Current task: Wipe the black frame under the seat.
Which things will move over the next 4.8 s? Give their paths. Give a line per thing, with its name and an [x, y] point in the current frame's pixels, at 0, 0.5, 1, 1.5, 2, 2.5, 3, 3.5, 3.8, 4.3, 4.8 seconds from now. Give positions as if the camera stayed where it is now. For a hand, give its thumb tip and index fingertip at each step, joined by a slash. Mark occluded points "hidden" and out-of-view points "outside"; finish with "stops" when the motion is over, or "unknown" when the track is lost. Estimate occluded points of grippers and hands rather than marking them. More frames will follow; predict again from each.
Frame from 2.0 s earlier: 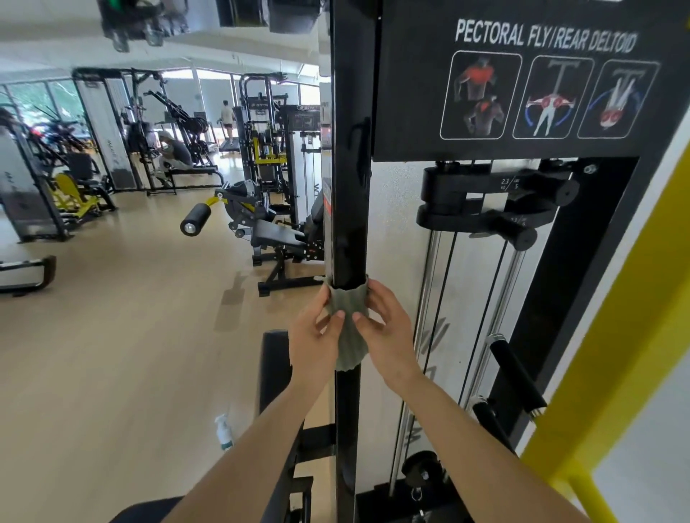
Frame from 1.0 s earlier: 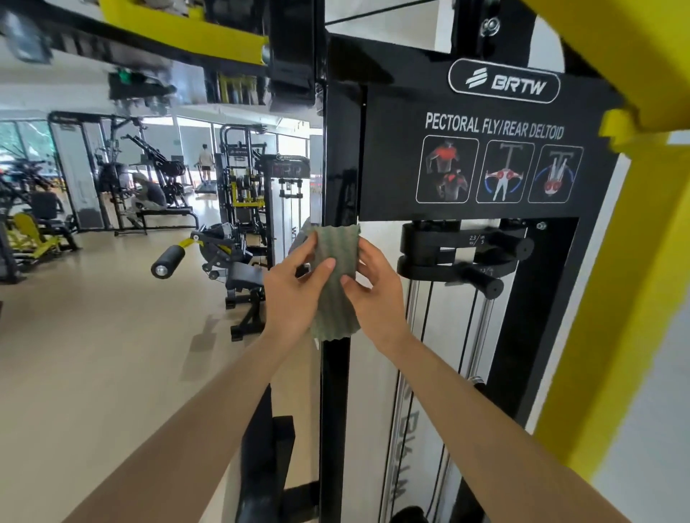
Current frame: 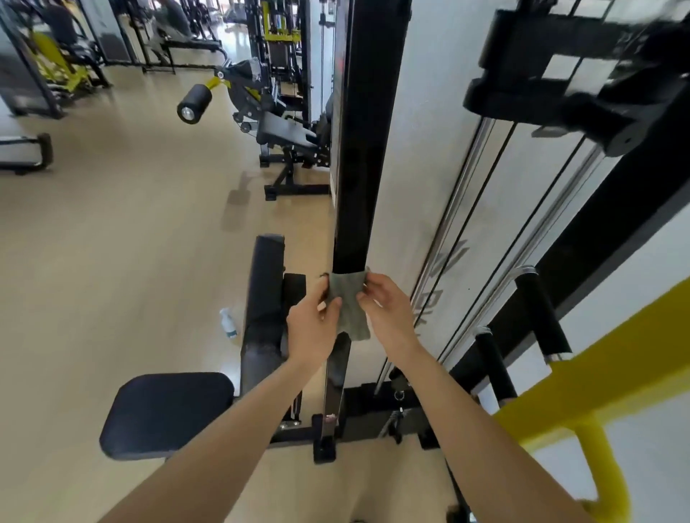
gray-green cleaning cloth: [348, 302] [343, 343] [338, 352] [349, 314] [306, 287] [306, 305] [298, 296] [303, 311] [302, 315] [294, 345] [308, 367]
left hand: [335, 299]/[335, 279] [332, 343]/[335, 340] [333, 354]/[337, 351] [340, 325]/[338, 312] [295, 271]/[302, 265] [299, 296]/[303, 296] [277, 296]/[287, 285] [273, 305]/[279, 278] [277, 306]/[279, 278] stops
right hand: [362, 298]/[360, 280] [344, 345]/[349, 329] [345, 355]/[347, 338] [359, 319]/[360, 312] [311, 322]/[316, 298] [298, 326]/[292, 315] [301, 316]/[307, 292] [292, 318]/[304, 308] [290, 319]/[304, 304] [284, 351]/[295, 336] [303, 379]/[305, 369]

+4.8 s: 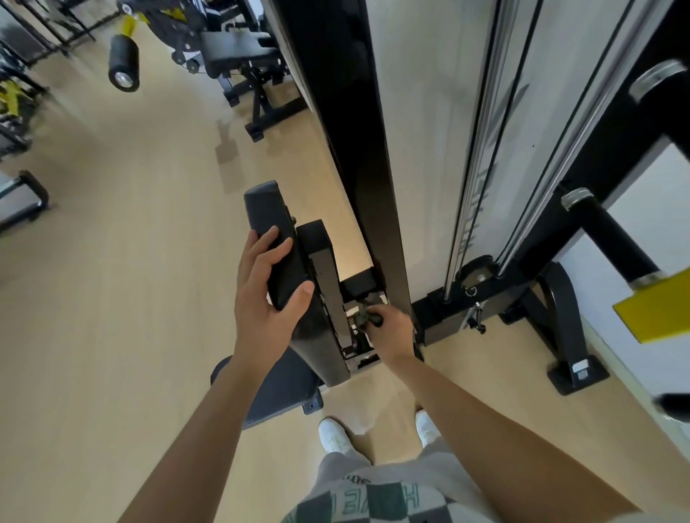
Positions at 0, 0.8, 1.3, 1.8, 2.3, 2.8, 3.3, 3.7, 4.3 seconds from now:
gray-green cleaning cloth: [368, 310] [365, 304] [370, 311] [367, 308] [362, 309] [361, 306] [371, 314] [365, 290] [360, 280]
right hand: [368, 323]/[365, 312] [361, 322]/[360, 313] [362, 310]/[367, 312] [375, 308]/[368, 315] [372, 299]/[364, 297] [364, 299]/[362, 293] [372, 308]/[371, 305] [343, 339]/[349, 295] [349, 325]/[349, 287]

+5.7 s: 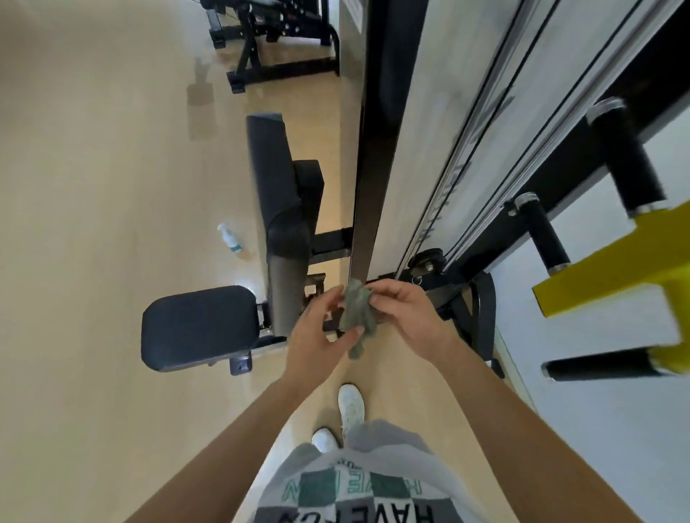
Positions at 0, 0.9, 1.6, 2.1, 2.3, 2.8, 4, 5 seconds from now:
gray-green cleaning cloth: [357, 313] [383, 286] [362, 234] [357, 271] [356, 280] [352, 299] [350, 326] [344, 329]
left hand: [361, 325]/[345, 289] [343, 281]/[344, 284] [360, 237]/[346, 234] [353, 277]/[348, 275] [351, 286]/[347, 284] [349, 306]/[347, 303] [346, 328]/[347, 322] [339, 329]/[341, 329]
right hand: [370, 300]/[360, 292] [417, 270]/[414, 267] [365, 236]/[368, 214] [361, 274]/[365, 253] [358, 285]/[365, 266] [356, 305]/[362, 289] [351, 332]/[352, 321] [348, 327]/[349, 321]

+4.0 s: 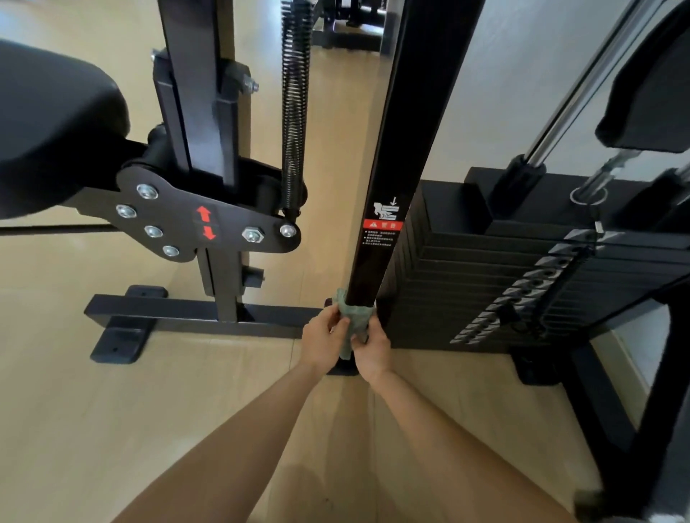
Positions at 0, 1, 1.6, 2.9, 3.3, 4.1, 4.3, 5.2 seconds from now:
gray-green cleaning cloth: [354, 318] [340, 286] [207, 215] [193, 205] [197, 129] [241, 96] outside outside
left hand: [345, 319]/[349, 309] [327, 286]/[331, 287] [173, 222]/[167, 213] [149, 182]/[128, 190] [156, 108]/[150, 94] [207, 102]/[201, 82] [229, 29]/outside unknown
right hand: [353, 332]/[360, 311] [352, 282]/[358, 262] [236, 265]/[220, 215] [239, 192]/[230, 175] [239, 128]/[230, 96] [263, 96]/[262, 67] outside outside

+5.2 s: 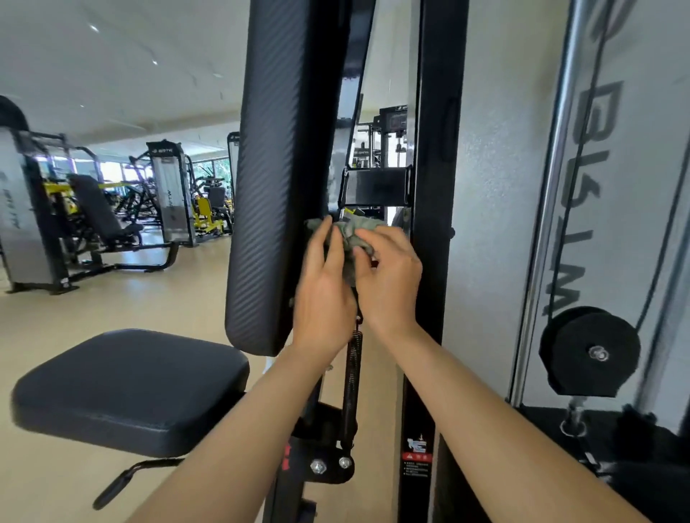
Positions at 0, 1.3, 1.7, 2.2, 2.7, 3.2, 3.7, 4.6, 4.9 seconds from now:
gray-green cleaning cloth: [349, 234] [322, 403] [300, 486] outside outside [287, 504] outside outside outside
left hand: [337, 269]/[331, 222] [307, 424]/[302, 387] [280, 486]/[278, 482] outside outside [263, 499]/[262, 501] outside outside outside
right hand: [361, 249]/[359, 228] [345, 397]/[342, 388] [330, 475]/[323, 469] outside outside/[296, 516] [304, 504]/[308, 499] outside outside [275, 514]/[296, 487]

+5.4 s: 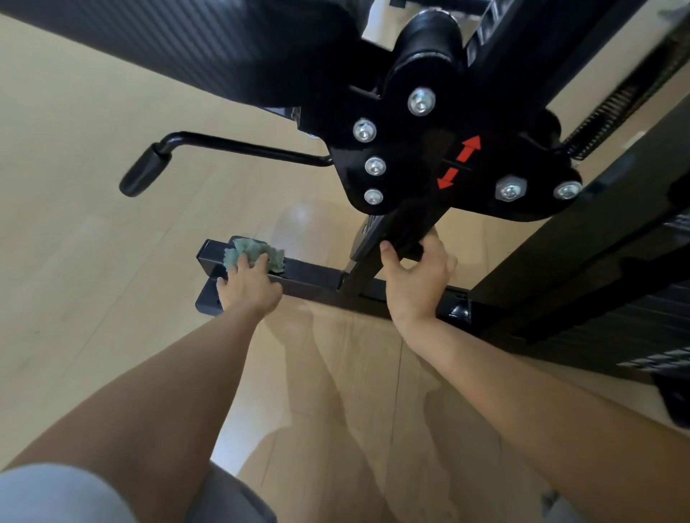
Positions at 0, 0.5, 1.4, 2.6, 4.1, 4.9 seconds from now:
gray-green cleaning cloth: [254, 254] [280, 262] [229, 273] [363, 303] [415, 305] [434, 303]
left hand: [274, 284]/[262, 254] [290, 278]/[288, 267] [227, 262]/[244, 265] [332, 259]/[360, 300] [380, 293]/[366, 227] [383, 298]/[368, 227]
right hand: [384, 242]/[407, 223] [389, 242]/[403, 232] [388, 243]/[408, 235] [404, 257]/[413, 226] [416, 329]/[412, 286] [434, 334]/[435, 292]

